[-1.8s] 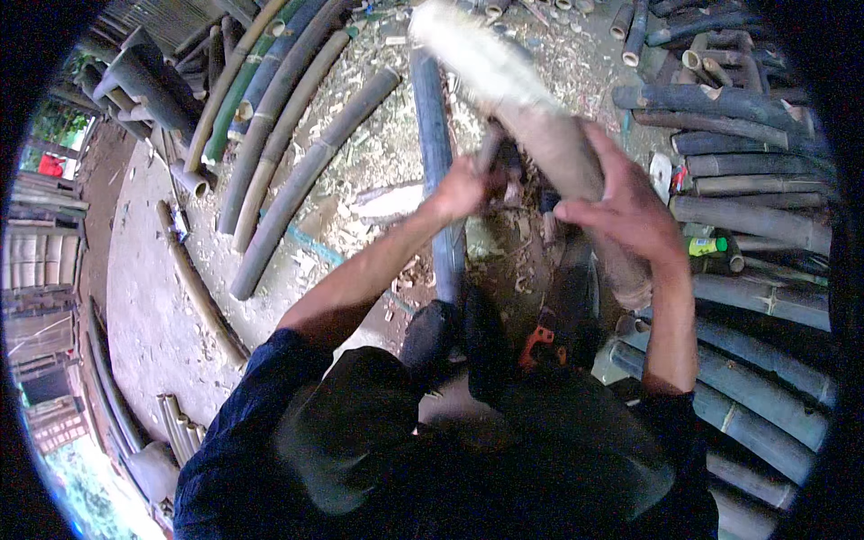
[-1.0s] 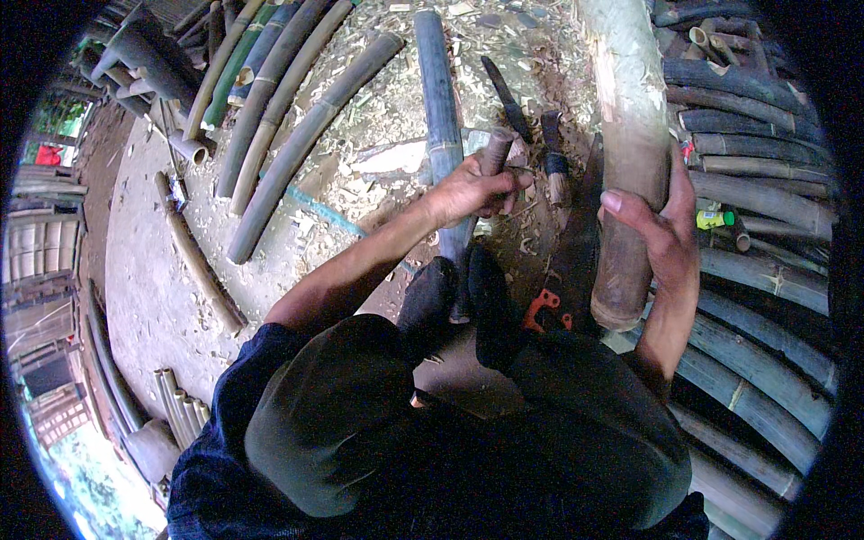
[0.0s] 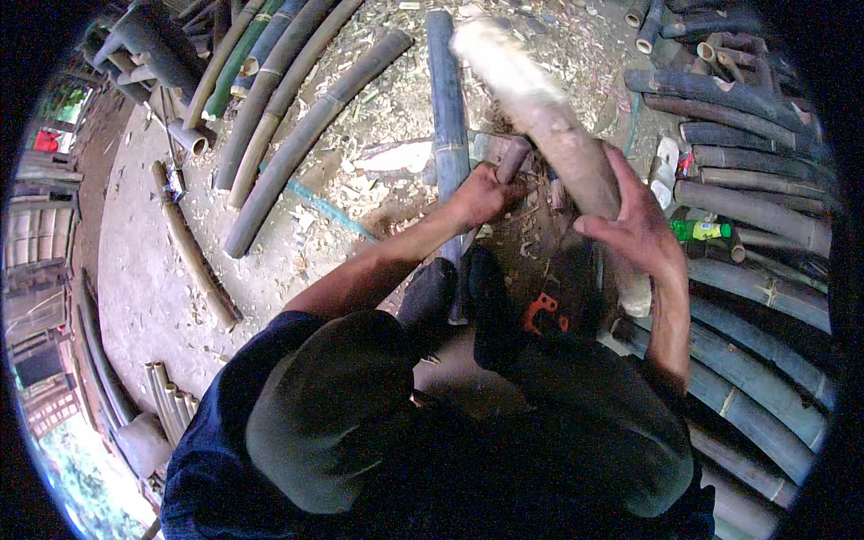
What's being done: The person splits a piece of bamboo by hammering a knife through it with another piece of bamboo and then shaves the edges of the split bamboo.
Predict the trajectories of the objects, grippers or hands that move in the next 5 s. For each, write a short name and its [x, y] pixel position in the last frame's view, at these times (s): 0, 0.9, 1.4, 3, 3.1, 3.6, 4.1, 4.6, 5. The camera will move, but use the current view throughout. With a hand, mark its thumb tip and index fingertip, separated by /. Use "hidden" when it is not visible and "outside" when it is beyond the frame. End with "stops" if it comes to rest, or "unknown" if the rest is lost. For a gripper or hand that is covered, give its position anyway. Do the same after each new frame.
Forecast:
thick pale bamboo club: [560, 142] [586, 201] [587, 127] [621, 59] [621, 52] [508, 30] [534, 42] [520, 44] [465, 88]
chisel with round handle: [499, 182] [357, 135] [372, 132] [383, 122] [385, 120] [406, 110] [372, 174] [390, 174] [430, 161]
left hand: [526, 192]/[513, 201] [323, 92]/[345, 101] [346, 92]/[363, 107] [379, 77]/[383, 94] [388, 75]/[390, 92] [415, 77]/[416, 93] [352, 133]/[366, 155] [382, 133]/[395, 152] [450, 128]/[455, 149]
right hand: [582, 222]/[607, 141] [571, 223]/[602, 198] [575, 171]/[601, 129] [601, 93]/[616, 4] [600, 84]/outside [543, 96]/[524, 6] [531, 104]/[543, 7] [519, 111]/outside [513, 129]/[459, 48]

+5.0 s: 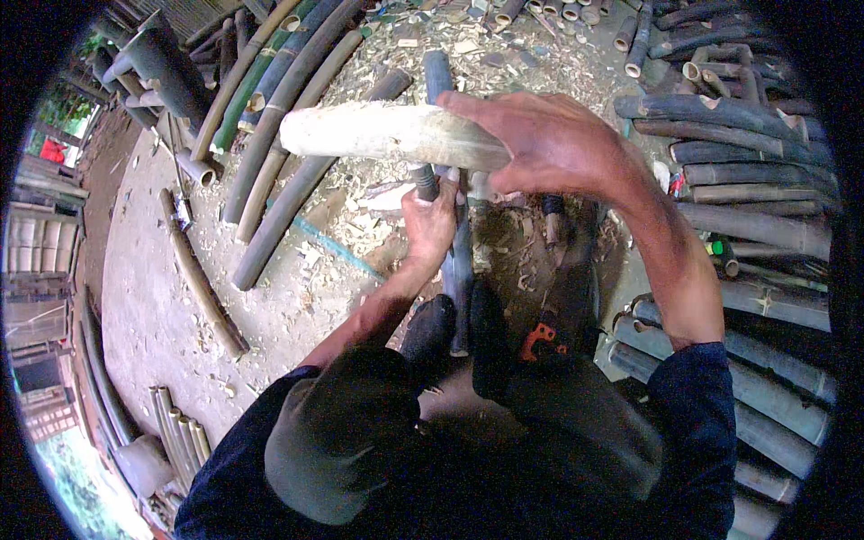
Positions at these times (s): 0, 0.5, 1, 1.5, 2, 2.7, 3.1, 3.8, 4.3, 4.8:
thick pale bamboo club: [466, 139] [484, 142] [517, 136] [494, 143] [459, 172] [577, 133] [580, 186] [593, 210] stops
chisel with round handle: [433, 202] [405, 214] [374, 251] [391, 261] [428, 242] [405, 254] [410, 252] [385, 237] [383, 249] [383, 249]
left hand: [451, 171]/[456, 191] [407, 183]/[409, 195] [347, 215]/[359, 235] [389, 221]/[397, 239] [451, 219]/[452, 234] [411, 216]/[414, 230] [407, 215]/[413, 231] [396, 201]/[403, 211] [459, 271]/[445, 270] [452, 253]/[466, 272]
right hand: [509, 176]/[460, 100] [519, 195]/[493, 111] [525, 199]/[529, 109] [513, 211]/[513, 107] [517, 212]/[461, 131] [572, 185]/[573, 91] [566, 210]/[598, 178] [461, 320]/[473, 312] [448, 324]/[457, 323] [452, 334]/[451, 333]

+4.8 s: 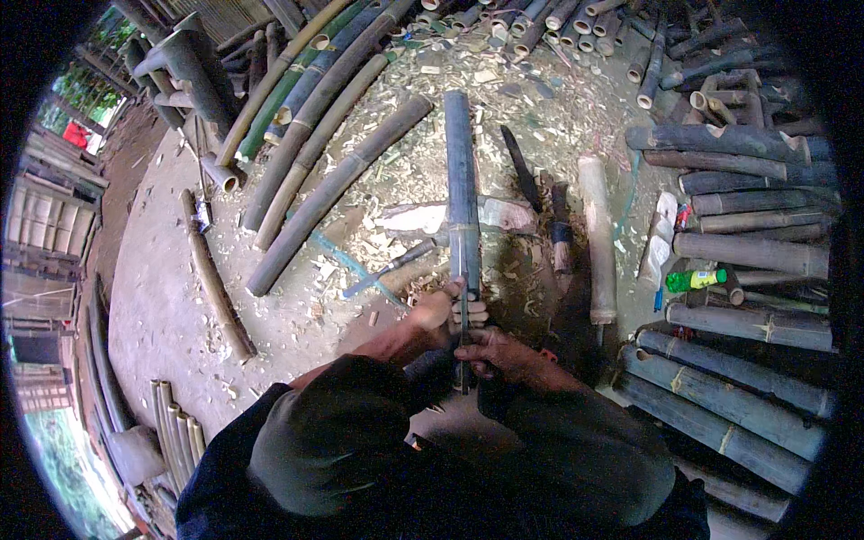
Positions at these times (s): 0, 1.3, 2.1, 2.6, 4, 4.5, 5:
blue-grey bamboo pole: [463, 240] [465, 251] [465, 230] [467, 258] [467, 268] stops
long thin bamboo strip: [464, 263] [468, 261] [476, 225] [473, 269] [460, 145] [411, 113] [215, 155]
left hand: [462, 275]/[474, 294] [465, 292]/[463, 296] [476, 235]/[480, 252] [470, 283]/[474, 294] [411, 40]/[450, 53] [465, 316]/[475, 303] [321, 219]/[316, 218]
right hand: [457, 353]/[456, 351] [473, 316]/[458, 335] [479, 307]/[480, 331] [468, 314]/[452, 329] [472, 295]/[462, 278] [439, 231]/[427, 211] [543, 258]/[551, 253]

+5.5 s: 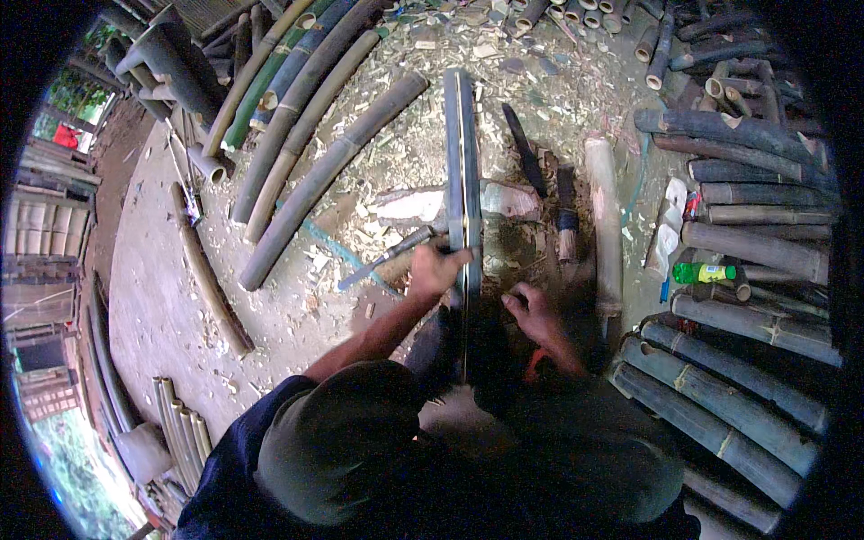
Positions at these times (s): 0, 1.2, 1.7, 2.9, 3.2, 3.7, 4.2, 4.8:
thick pale bamboo club: [606, 223] [651, 201] [600, 136] [504, 202] [563, 121] [664, 171] [671, 173] [632, 195]
chisel with round handle: [387, 256] [393, 180] [413, 183] hidden hidden [537, 135] [529, 175] [505, 222]
left hand: [475, 255]/[461, 254] [373, 130]/[394, 139] [425, 149]/[434, 153] [460, 208]/[466, 203] [471, 322]/[476, 315] [560, 160]/[547, 144] [547, 201]/[535, 195] [493, 252]/[499, 211]
right hand: [504, 298]/[514, 298] [642, 237]/[630, 220] [596, 222]/[616, 137] [521, 239]/[501, 143] [560, 211]/[586, 100] [627, 221]/[659, 151] [635, 228]/[674, 156] [613, 202]/[638, 179]

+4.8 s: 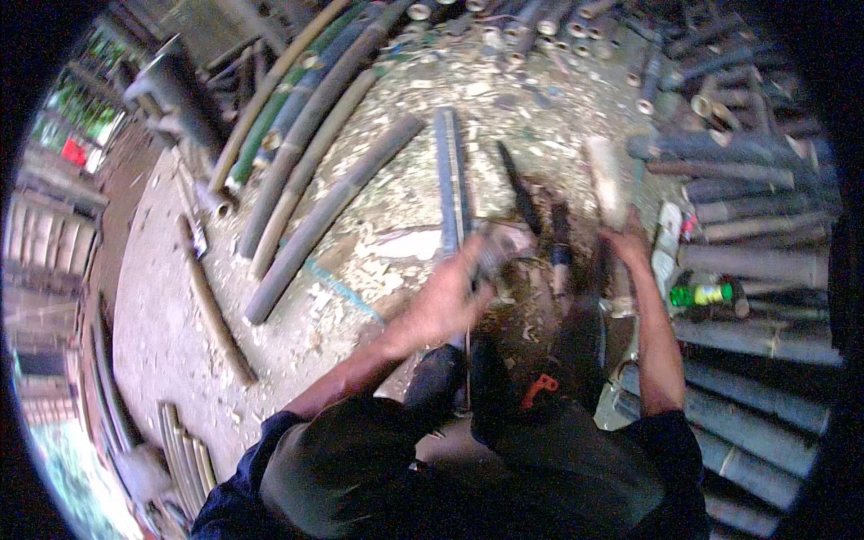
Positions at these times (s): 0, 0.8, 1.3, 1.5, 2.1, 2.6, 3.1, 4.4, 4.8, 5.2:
chisel with round handle: [486, 263] [328, 255] stops
blue-grey bamboo pole: [456, 243] [456, 243] [451, 261] [450, 261] [449, 262] [450, 260] [447, 258] [450, 260] [445, 257] [453, 258]
curved knife with wrapped wooden handle: [560, 251] [572, 233] [480, 310] [482, 314] [474, 279] [478, 227] [488, 305] [478, 252] [468, 218] [473, 209]
left hand: [478, 291]/[482, 252] [394, 290]/[393, 265] [466, 288]/[459, 276] [466, 288]/[458, 279] [464, 291]/[455, 279] [466, 291]/[453, 282] [463, 293]/[451, 277] [466, 292]/[456, 278] [464, 291]/[452, 279] [463, 290]/[450, 276]
right hand: [597, 229]/[621, 203] [565, 237]/[568, 236] [483, 298]/[472, 289] [484, 307]/[473, 298] [480, 260]/[468, 259] [488, 209]/[476, 208] [493, 293]/[478, 286] [481, 235]/[473, 240] [475, 205]/[466, 212] [469, 188]/[461, 193]

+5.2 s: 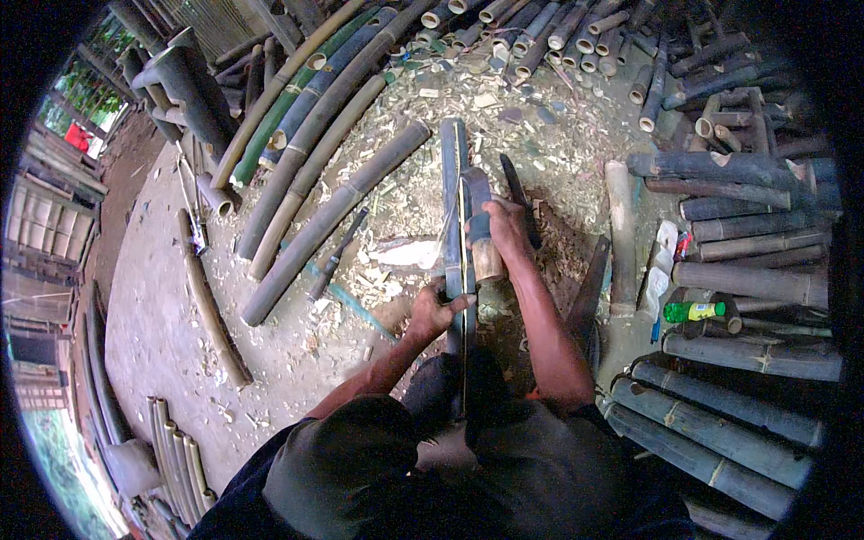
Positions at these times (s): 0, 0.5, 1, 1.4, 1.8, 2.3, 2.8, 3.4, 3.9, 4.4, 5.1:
curved knife with wrapped wooden handle: [481, 220] [474, 171] [468, 153] [499, 308] [490, 309] [480, 305] [478, 297] [472, 292] [470, 284] [464, 219] [450, 158]
right hand: [477, 198]/[469, 203] [478, 159]/[472, 165] [475, 133]/[464, 146] [496, 293]/[488, 299] [491, 318]/[491, 305] [479, 313]/[478, 291] [478, 303]/[481, 296] [466, 299]/[472, 286] [465, 287]/[472, 269] [457, 215]/[462, 208] [447, 158]/[454, 161]

